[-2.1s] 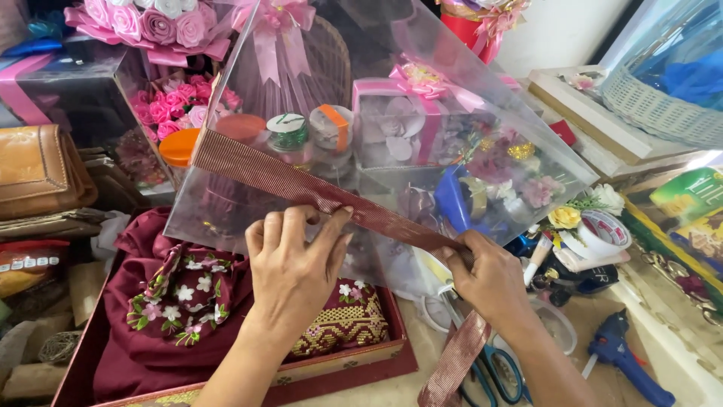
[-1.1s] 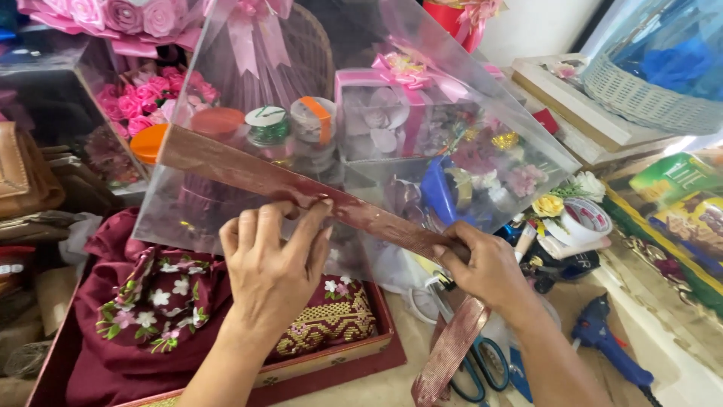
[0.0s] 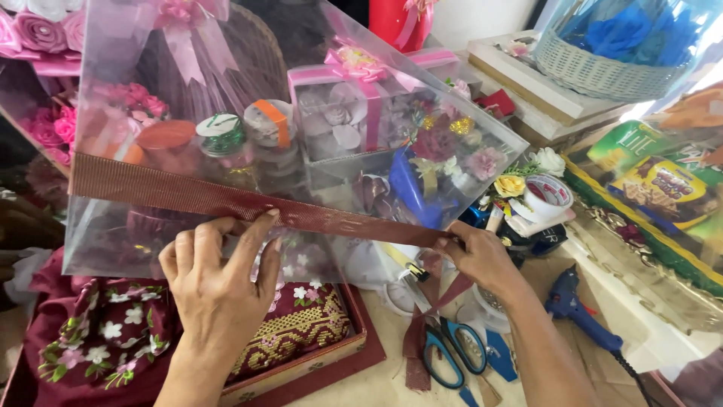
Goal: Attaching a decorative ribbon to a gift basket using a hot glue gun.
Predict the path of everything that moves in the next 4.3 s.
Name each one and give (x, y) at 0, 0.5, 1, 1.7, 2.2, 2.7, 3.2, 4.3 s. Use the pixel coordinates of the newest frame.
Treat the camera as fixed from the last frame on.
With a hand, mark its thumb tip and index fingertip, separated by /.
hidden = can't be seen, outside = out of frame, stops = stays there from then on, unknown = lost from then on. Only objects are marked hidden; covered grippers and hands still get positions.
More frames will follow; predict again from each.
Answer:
clear plastic box cover: (271, 133) (280, 137) (273, 135) (282, 144) (266, 134) (275, 133) stops
blue hot glue gun: (572, 306) (572, 306) (572, 306) (572, 306) (569, 300) (618, 315) (449, 305) (400, 278)
left hand: (274, 236)/(270, 215) (342, 253)/(330, 228) (345, 249)/(345, 228) (369, 269)/(336, 242) (343, 262)/(334, 244) (330, 251)/(336, 237) (328, 250)/(339, 232) (320, 251)/(336, 233)
right hand: (442, 240)/(446, 250) (442, 242)/(444, 251) (457, 245)/(452, 250) (409, 383)/(392, 342) (591, 339)/(593, 309) (617, 338)/(634, 320) (463, 326)/(467, 284) (425, 293)/(427, 273)

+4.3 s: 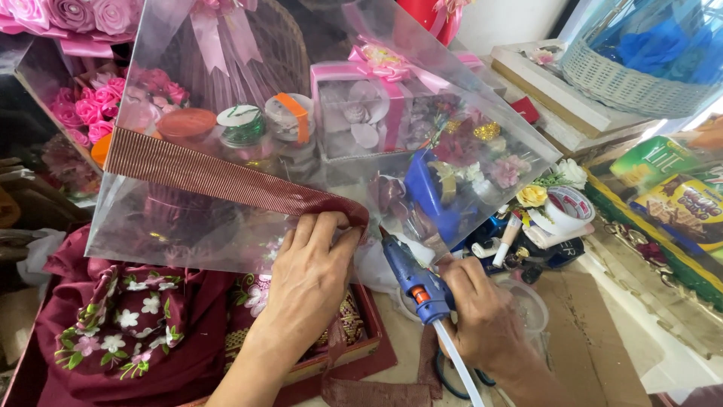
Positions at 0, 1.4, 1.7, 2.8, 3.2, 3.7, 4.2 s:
blue hot glue gun: (418, 283) (419, 284) (412, 282) (419, 279) (425, 276) (597, 326) (591, 322)
left hand: (339, 251)/(356, 233) (335, 253)/(357, 232) (335, 252)/(357, 232) (343, 254)/(358, 233) (343, 249)/(358, 231) (354, 257)/(361, 237) (358, 258)/(360, 241)
right hand: (442, 300)/(445, 279) (451, 302)/(449, 287) (429, 293)/(440, 270) (429, 295)/(441, 273) (431, 291)/(444, 271) (586, 354)/(617, 334) (556, 337)/(555, 303)

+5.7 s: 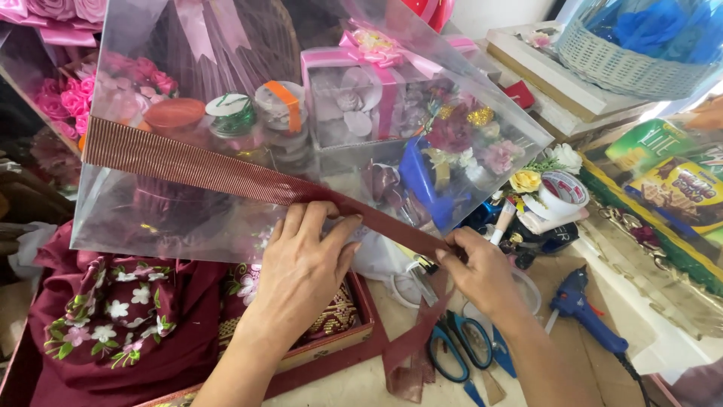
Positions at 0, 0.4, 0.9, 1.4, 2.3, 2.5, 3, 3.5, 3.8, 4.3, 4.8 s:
clear plastic box cover: (285, 122) (286, 122) (287, 122) (280, 122) (278, 123) (278, 122) (295, 131) (291, 136) (293, 139) (287, 139) (282, 137)
maroon and gold striped ribbon: (296, 192) (294, 193) (294, 197) (292, 202) (289, 203) (288, 205) (294, 205) (270, 195) (252, 192) (259, 203) (269, 183)
left hand: (354, 244)/(355, 220) (355, 243)/(356, 219) (360, 238)/(362, 211) (364, 244)/(368, 218) (362, 244)/(364, 220) (361, 244)/(355, 223) (116, 203)/(59, 149) (30, 138)/outside (1, 64)/outside (4, 83)/outside (287, 267)/(268, 226)
right hand: (441, 251)/(439, 255) (447, 235)/(452, 239) (450, 228)/(456, 239) (447, 229)/(454, 242) (456, 233)/(455, 237) (456, 233)/(455, 239) (457, 235)/(444, 221) (464, 254)/(469, 273) (461, 286)/(475, 307) (434, 284)/(439, 290) (432, 268)/(440, 283)

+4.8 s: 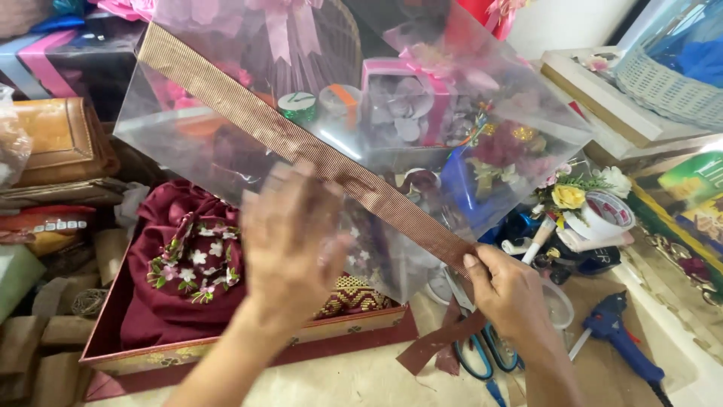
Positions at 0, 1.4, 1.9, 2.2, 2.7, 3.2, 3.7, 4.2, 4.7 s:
clear plastic box cover: (350, 127) (350, 125) (334, 126) (333, 122) (332, 118) (338, 114) stops
maroon and gold striped ribbon: (333, 166) (343, 172) (339, 176) (343, 175) (343, 176) (347, 174) stops
left hand: (354, 227)/(343, 191) (428, 263)/(412, 211) (447, 284)/(455, 239) (446, 282)/(459, 244) (454, 261)/(462, 246) (475, 286)/(463, 246) (461, 278)/(460, 243) (440, 266)/(456, 243) (440, 266)/(456, 242)
right hand: (471, 258)/(478, 275) (480, 258)/(488, 272) (475, 256)/(470, 260) (477, 258)/(469, 258) (479, 260)/(474, 262) (473, 293)/(476, 274) (501, 296)/(467, 259) (621, 329)/(640, 305) (616, 348)/(635, 324)

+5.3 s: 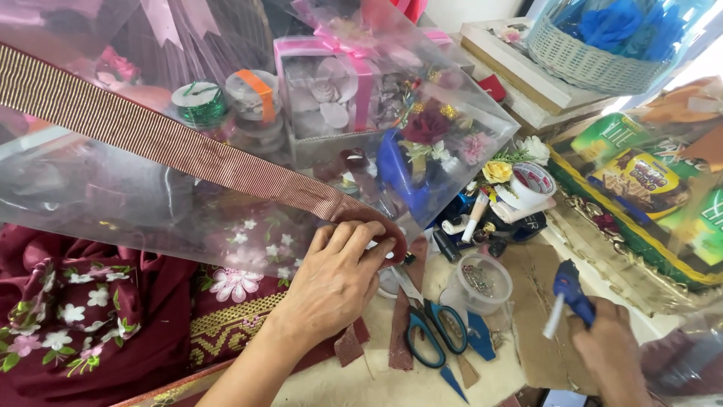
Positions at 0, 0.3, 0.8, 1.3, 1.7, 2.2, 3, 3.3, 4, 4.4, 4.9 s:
blue hot glue gun: (571, 292) (533, 310) (447, 305) (456, 296) (453, 298) (456, 295) (450, 298) (444, 304) (468, 312) (550, 280) (544, 285)
right hand: (575, 315)/(590, 300) (533, 338)/(541, 306) (468, 328)/(462, 292) (485, 329)/(482, 301) (465, 322)/(471, 286) (484, 325)/(483, 305) (476, 330)/(475, 300) (475, 330)/(471, 310) (472, 330)/(492, 301) (561, 314)/(566, 282) (447, 308)/(436, 273)

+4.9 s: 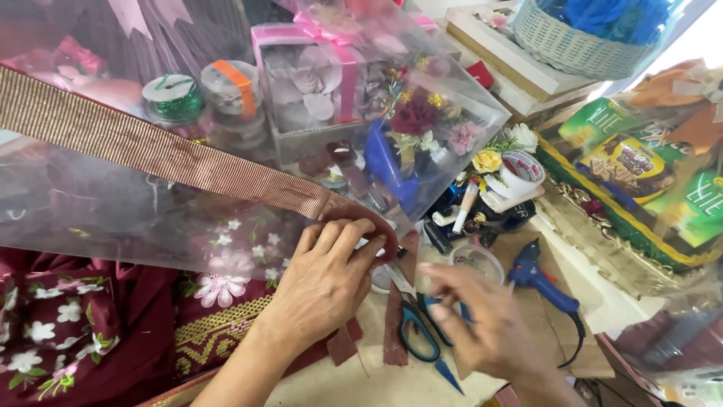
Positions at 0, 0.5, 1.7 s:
left hand: (368, 265)/(380, 239) (392, 288)/(378, 239) (405, 250)/(407, 240)
right hand: (440, 304)/(427, 269) (394, 280)/(397, 273) (416, 235)/(405, 228)

